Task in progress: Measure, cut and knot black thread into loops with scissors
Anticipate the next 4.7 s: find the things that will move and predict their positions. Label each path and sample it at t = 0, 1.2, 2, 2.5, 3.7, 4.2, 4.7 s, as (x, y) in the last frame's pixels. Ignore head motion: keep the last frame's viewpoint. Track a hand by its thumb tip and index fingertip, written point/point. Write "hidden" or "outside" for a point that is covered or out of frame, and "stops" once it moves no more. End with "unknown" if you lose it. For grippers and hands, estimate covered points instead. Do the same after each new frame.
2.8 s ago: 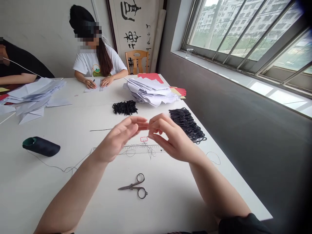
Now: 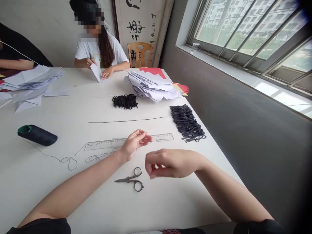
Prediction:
thin black thread: (113, 151) (141, 138) stops
left hand: (147, 133)/(146, 136) (143, 136)/(146, 133) (142, 138)/(145, 131) (143, 137)/(145, 131) (144, 138)/(143, 141) (143, 137)/(142, 141) (143, 137)/(141, 143)
right hand: (154, 169)/(155, 172) (143, 138)/(141, 141) stops

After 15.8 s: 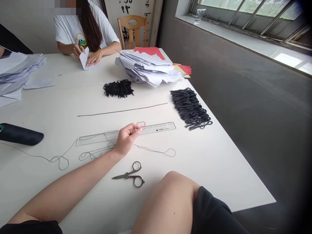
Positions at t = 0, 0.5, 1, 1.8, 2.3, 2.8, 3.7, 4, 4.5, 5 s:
thin black thread: (146, 150) (99, 153) (142, 130) stops

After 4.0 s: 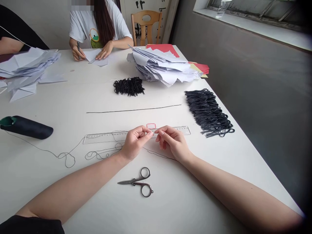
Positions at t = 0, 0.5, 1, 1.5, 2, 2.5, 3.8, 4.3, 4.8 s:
thin black thread: (154, 133) (154, 133) (154, 131) (153, 134) (153, 133) (153, 133) (161, 124) (165, 105) (167, 110)
left hand: (153, 132)/(150, 138) (153, 133)/(149, 139) (152, 132)/(149, 138) (155, 132)/(152, 138) (155, 133)/(151, 139) (155, 133)/(152, 138) (153, 127)/(146, 133) (109, 126)/(104, 127) (91, 111)/(90, 97)
right hand: (159, 131)/(156, 135) (157, 133)/(156, 138) (159, 131)/(155, 135) (154, 135)/(150, 132) (154, 135)/(150, 133) (153, 136)/(150, 133) (184, 107)/(188, 113) unknown

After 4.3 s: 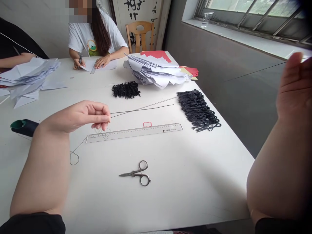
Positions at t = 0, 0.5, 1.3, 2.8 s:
thin black thread: (156, 103) (158, 107) (162, 113) (148, 131)
left hand: (111, 121)/(106, 123) (95, 111)/(93, 100) (150, 128)/(147, 131) (149, 133)/(146, 135)

